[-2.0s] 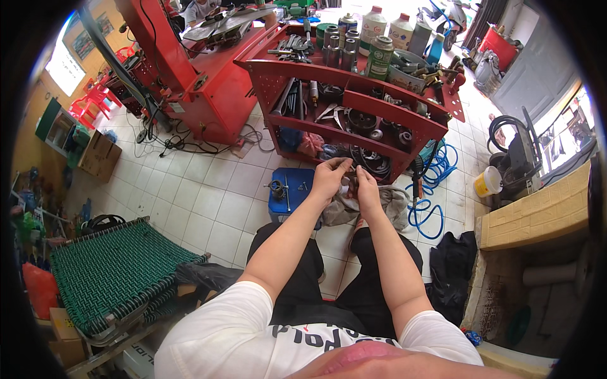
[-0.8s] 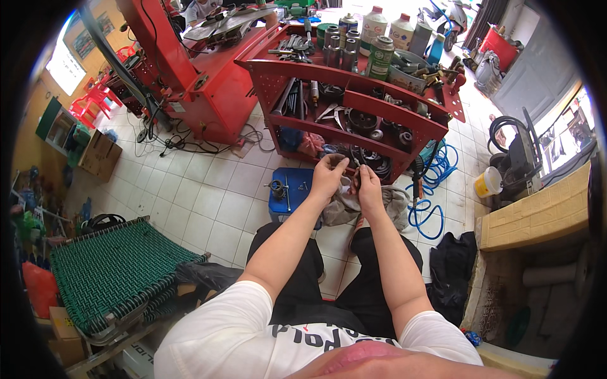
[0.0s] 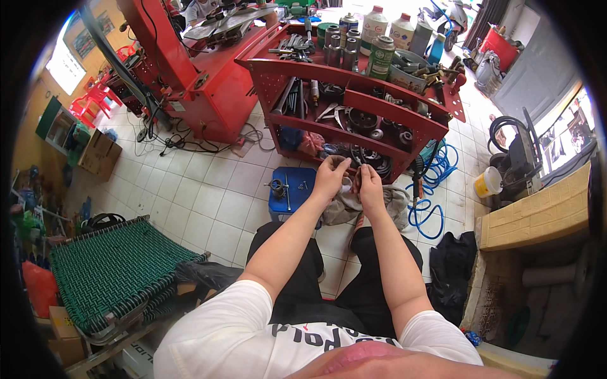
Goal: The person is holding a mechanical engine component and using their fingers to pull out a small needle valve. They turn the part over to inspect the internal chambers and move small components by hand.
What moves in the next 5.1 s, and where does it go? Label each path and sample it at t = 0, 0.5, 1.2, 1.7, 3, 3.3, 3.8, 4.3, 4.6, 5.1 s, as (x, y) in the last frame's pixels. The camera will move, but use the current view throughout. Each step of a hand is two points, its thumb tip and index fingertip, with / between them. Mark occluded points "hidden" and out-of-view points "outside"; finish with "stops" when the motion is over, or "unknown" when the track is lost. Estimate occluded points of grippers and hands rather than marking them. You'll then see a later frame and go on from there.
left hand: (349, 162)/(345, 162) (353, 162)/(350, 162) (350, 162)/(346, 161) (352, 163)/(347, 161) (351, 165)/(346, 162) (350, 165)/(345, 161) (346, 164)/(344, 162) (354, 163)/(355, 164) (342, 156)/(344, 159) (290, 144)/(294, 144)
right hand: (363, 164)/(356, 173) (362, 165)/(356, 175) (360, 164)/(354, 174) (361, 164)/(355, 175) (360, 164)/(353, 173) (361, 164)/(354, 173) (361, 164)/(354, 174) (358, 164)/(349, 170) (355, 165)/(345, 171) (346, 169)/(345, 173)

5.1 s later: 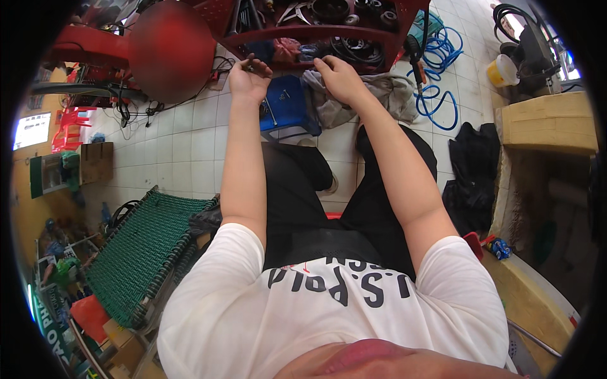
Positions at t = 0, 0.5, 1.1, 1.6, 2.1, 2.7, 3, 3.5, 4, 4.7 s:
left hand: (246, 58)/(250, 55) (295, 84)/(285, 83) (285, 93)/(279, 89) (286, 96)/(277, 91) (308, 47)/(307, 46) (315, 60)/(300, 59) (319, 68)/(304, 67) (316, 58)/(299, 61) stops
right hand: (315, 63)/(319, 68) (325, 57)/(328, 59) (325, 63)/(330, 62) (326, 64)/(330, 63) (332, 60)/(338, 61) (321, 65)/(318, 55) (325, 67)/(325, 59) (338, 45)/(340, 49) (336, 46)/(339, 48) (332, 50)/(337, 50)

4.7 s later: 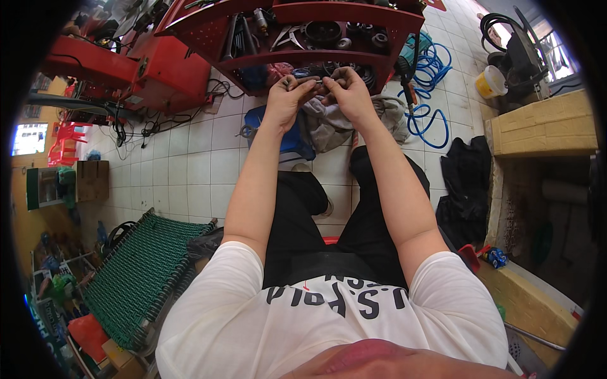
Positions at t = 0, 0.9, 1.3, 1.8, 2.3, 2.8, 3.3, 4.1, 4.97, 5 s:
right hand: (325, 79)/(330, 78) (324, 76)/(315, 93) (324, 79)/(314, 89) (328, 75)/(320, 86) stops

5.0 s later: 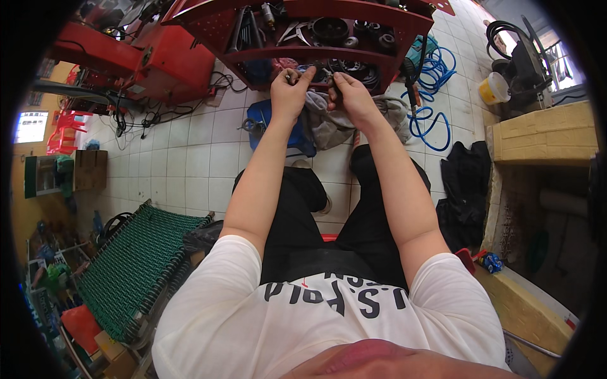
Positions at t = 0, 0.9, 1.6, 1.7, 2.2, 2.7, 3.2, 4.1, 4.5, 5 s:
small dark metal part with silver stem: (336, 86) (335, 86) (328, 89) (327, 91) (323, 90) hidden hidden (294, 106) (308, 91) (319, 80)
left hand: (313, 73)/(298, 85) (308, 81)/(299, 88) (317, 78)/(301, 84) (317, 77)/(301, 85) (280, 80)/(271, 81) (272, 112)/(270, 107) (277, 121)/(278, 112) (282, 104)/(283, 105) (302, 88)/(297, 91) (250, 120)/(233, 116)
right hand: (335, 73)/(329, 84) (335, 72)/(328, 85) (330, 80)/(322, 90) (328, 78)/(320, 88) (323, 80)/(317, 90) (317, 87)/(313, 95) (314, 90)/(312, 98) (292, 113)/(291, 98) (306, 96)/(304, 85) (315, 82)/(313, 85)

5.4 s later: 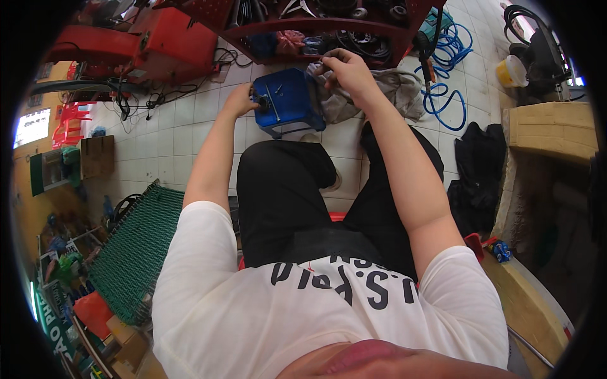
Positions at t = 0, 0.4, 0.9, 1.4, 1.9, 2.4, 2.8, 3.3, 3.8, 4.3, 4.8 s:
cylindrical metal housing with side bolts: (260, 101) (255, 95) (290, 67) (315, 54) (301, 55) (310, 57) (311, 58) (315, 57) (326, 48) (342, 42) (332, 47)
left hand: (257, 107)/(254, 90) (255, 100)/(245, 90) (264, 60)/(268, 65) (312, 61)/(292, 60) (319, 60)/(296, 58) (324, 63)/(306, 46) (325, 62)/(303, 56) (328, 62)/(308, 54) (261, 45)/(278, 45) (323, 53)/(317, 45) (331, 57)/(322, 53)
right hand: (325, 58)/(320, 60) (321, 59)/(317, 61) (330, 47)/(321, 49) (336, 43)/(336, 42) (328, 52)/(327, 52) (322, 60)/(321, 60) (326, 61)/(322, 61) (327, 60)/(322, 60) (335, 53)/(328, 51) (350, 47)/(345, 45) (341, 52)/(336, 48)

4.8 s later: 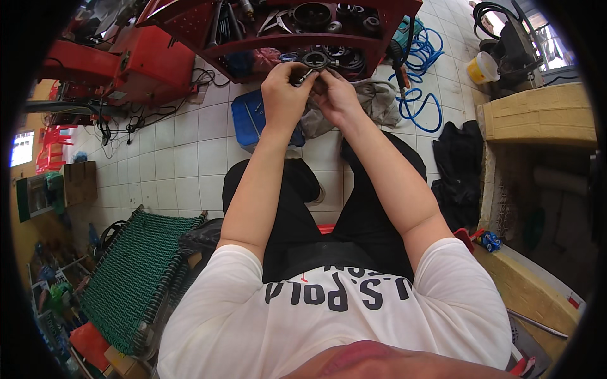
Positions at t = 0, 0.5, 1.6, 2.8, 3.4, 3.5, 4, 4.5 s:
left hand: (315, 72)/(305, 69) (317, 75)/(305, 75) (317, 84)/(290, 51) (304, 71)/(313, 66) (301, 74)/(310, 68) (300, 75)/(310, 69) (301, 70)/(313, 61) (295, 79)/(304, 72)
right hand: (322, 67)/(318, 64) (319, 70)/(315, 66) (317, 65)/(308, 61) (324, 62)/(327, 53) (321, 65)/(324, 55) (321, 67)/(324, 56) stops

